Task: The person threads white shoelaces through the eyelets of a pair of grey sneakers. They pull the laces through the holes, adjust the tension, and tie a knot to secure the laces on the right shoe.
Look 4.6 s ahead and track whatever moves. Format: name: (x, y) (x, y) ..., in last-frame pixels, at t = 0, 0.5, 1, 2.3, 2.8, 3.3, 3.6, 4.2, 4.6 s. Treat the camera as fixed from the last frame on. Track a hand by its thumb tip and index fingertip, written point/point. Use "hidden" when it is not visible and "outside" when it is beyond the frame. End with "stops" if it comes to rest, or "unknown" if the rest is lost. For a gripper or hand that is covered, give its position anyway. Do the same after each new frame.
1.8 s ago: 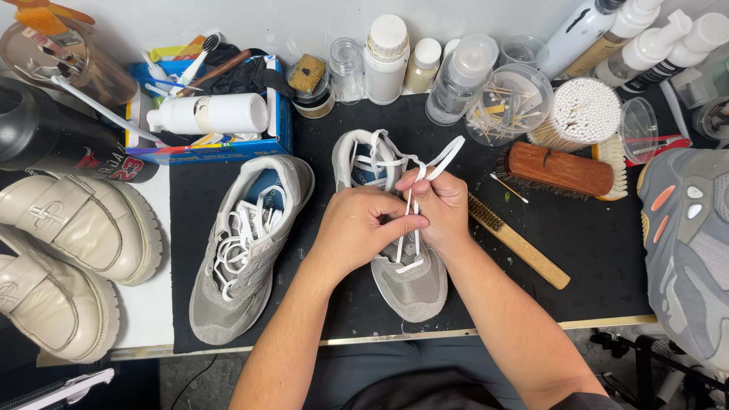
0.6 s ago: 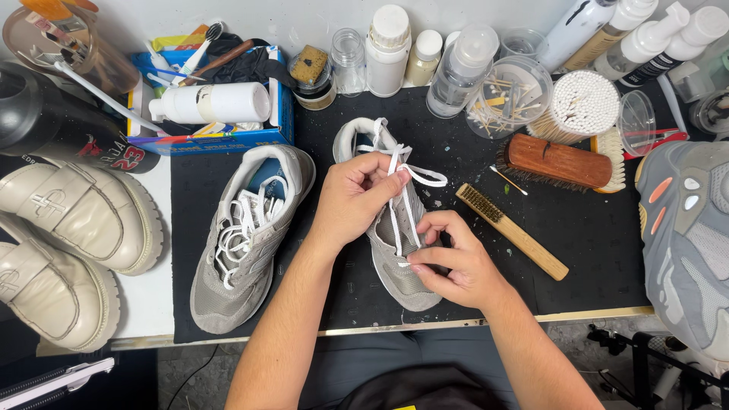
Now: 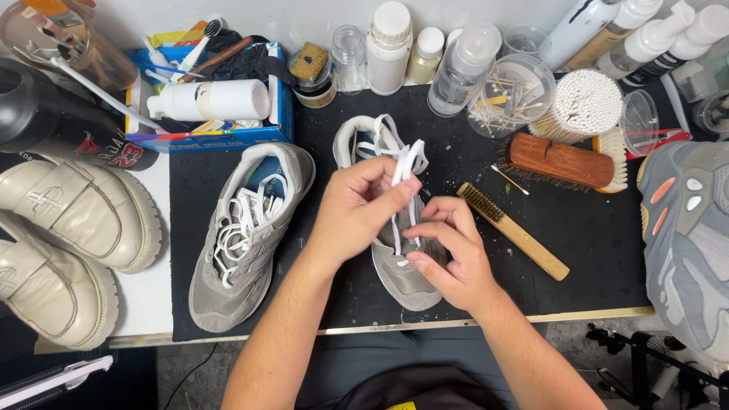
white shoelace: (404, 188) (376, 219) (385, 248) (401, 247) stops
left hand: (411, 186)/(414, 187) (315, 207)/(313, 189) (181, 271)/(161, 255) (344, 189)/(337, 177) (351, 127)/(348, 111) (352, 120)/(350, 103) (354, 119)/(350, 104) (353, 118)/(345, 110) (354, 118)/(347, 113)
right hand: (410, 260)/(408, 236) (495, 232)/(482, 242) (571, 177)/(601, 161) (411, 168)/(425, 134) (391, 127)/(382, 126) (371, 134)/(365, 124) (372, 126)/(377, 118) (372, 136)/(368, 125) (379, 122)/(384, 116)

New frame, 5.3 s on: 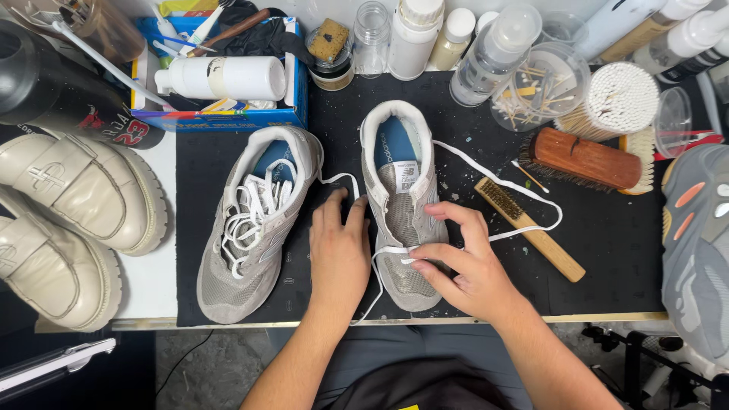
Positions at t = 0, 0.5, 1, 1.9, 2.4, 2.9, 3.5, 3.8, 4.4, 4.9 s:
white shoelace: (402, 252) (402, 267) (403, 253) (402, 255) (414, 238) (421, 243) (417, 243) (427, 233) (437, 227) (439, 229)
left hand: (358, 224)/(359, 200) (343, 247)/(328, 231) (345, 211)/(342, 201) (394, 252)/(384, 238) (392, 242)/(391, 235) (388, 239)/(389, 236) (388, 239)/(388, 238) (394, 239)/(391, 232) (422, 244)/(420, 246) (422, 248)/(430, 248)
right hand: (416, 269)/(415, 253) (422, 270)/(415, 260) (432, 254)/(427, 245) (411, 247)/(402, 233) (463, 216)/(461, 212) (684, 192)/(686, 183) (441, 243)/(442, 231) (500, 206)/(504, 202) (443, 221)/(442, 220) (448, 217)/(446, 221)

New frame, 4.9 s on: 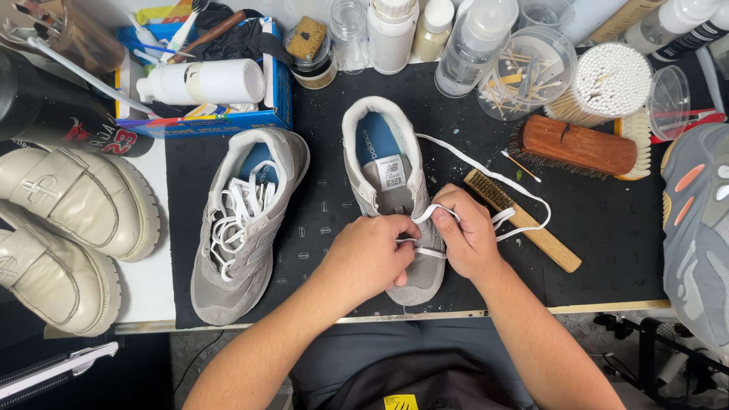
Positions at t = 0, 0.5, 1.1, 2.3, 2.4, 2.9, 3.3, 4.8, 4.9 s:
grey sneaker: (393, 199) (392, 199) (395, 193) (386, 202) (385, 202) (387, 202) (385, 202) (377, 196) (378, 195)
white shoelace: (425, 223) (426, 224) (432, 218) (426, 219) (426, 219) (429, 217) (427, 216) (410, 225) (409, 224)
left hand: (409, 243)/(418, 243) (414, 242)/(421, 242) (405, 245)/(402, 232) (415, 227)/(408, 230) (415, 229)/(407, 231) (416, 233)/(402, 222) (415, 234)/(409, 224) (392, 243)/(389, 227) (391, 237)/(389, 222)
right hand: (435, 211)/(434, 214) (430, 215)/(433, 213) (445, 219)/(437, 207) (439, 216)/(439, 204) (438, 216)/(438, 204) (439, 218)/(438, 207) (437, 215)/(436, 209) (412, 218)/(409, 204) (410, 216)/(408, 202)

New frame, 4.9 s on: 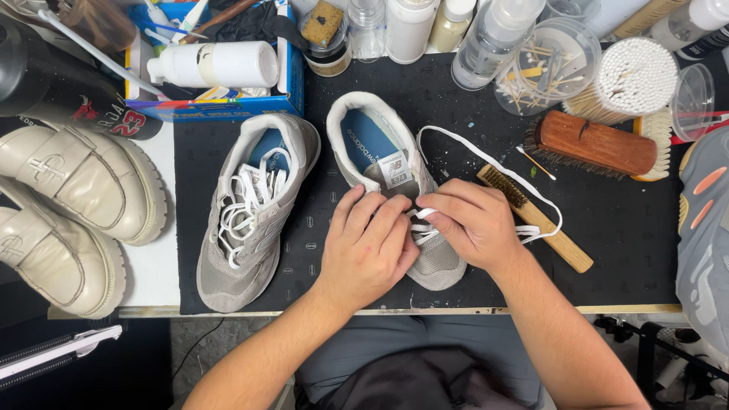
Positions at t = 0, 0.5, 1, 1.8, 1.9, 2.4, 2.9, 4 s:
white shoelace: (424, 221) (405, 221) (412, 218) (425, 217) (405, 223) (381, 227) (406, 232) (423, 232)
left hand: (405, 233)/(403, 218) (386, 239)/(378, 240) (372, 233)/(379, 209) (380, 209)/(378, 202) (276, 221)/(292, 221) (201, 276)/(172, 258) (358, 243)/(351, 227) (403, 217)/(401, 209)
right hand: (425, 213)/(424, 199) (443, 184)/(434, 190) (452, 177)/(443, 179) (468, 225)/(472, 196) (503, 185)/(506, 166) (447, 170)/(425, 153) (465, 173)/(465, 166) (425, 248)/(412, 195)

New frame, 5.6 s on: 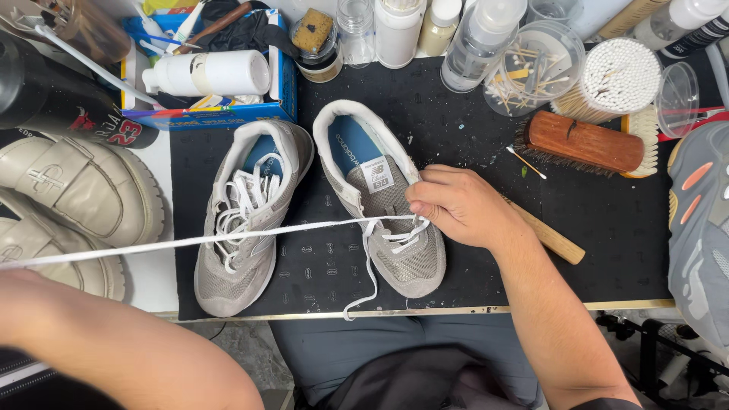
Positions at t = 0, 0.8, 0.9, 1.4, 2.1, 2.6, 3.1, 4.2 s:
white shoelace: (382, 220) (397, 219) (397, 218) (397, 217) (401, 217) (402, 183) (405, 223) (412, 218)
left hand: (7, 211)/(2, 221) (382, 178)/(373, 178) (384, 175)/(374, 176) (376, 165)/(369, 170) (384, 141)/(391, 165) (383, 143)/(383, 165) (349, 246)/(331, 257) (391, 232)/(394, 242)
right hand: (410, 208)/(411, 201) (413, 208)/(415, 205) (414, 210)/(408, 201) (416, 223)/(405, 210) (398, 256)/(411, 195) (395, 236)/(386, 223) (449, 224)/(440, 228) (441, 205)/(433, 198)

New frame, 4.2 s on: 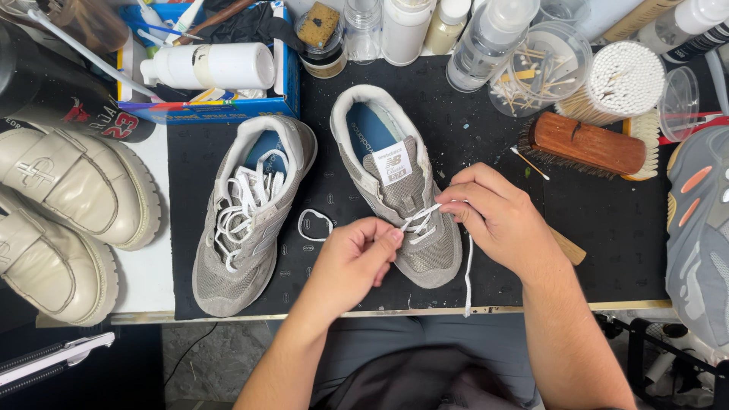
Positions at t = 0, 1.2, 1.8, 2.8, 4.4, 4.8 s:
white shoelace: (418, 219) (411, 220) (410, 219) (397, 240) (422, 217) (413, 220)
left hand: (397, 232)/(399, 242) (378, 231)/(378, 231) (357, 252)/(355, 260) (370, 241)/(361, 236) (382, 219)/(388, 210) (405, 251)/(402, 236)
right hand: (448, 206)/(441, 199) (442, 219)/(440, 206) (441, 206)/(440, 198) (410, 226)/(404, 214) outside (435, 226)/(439, 208)

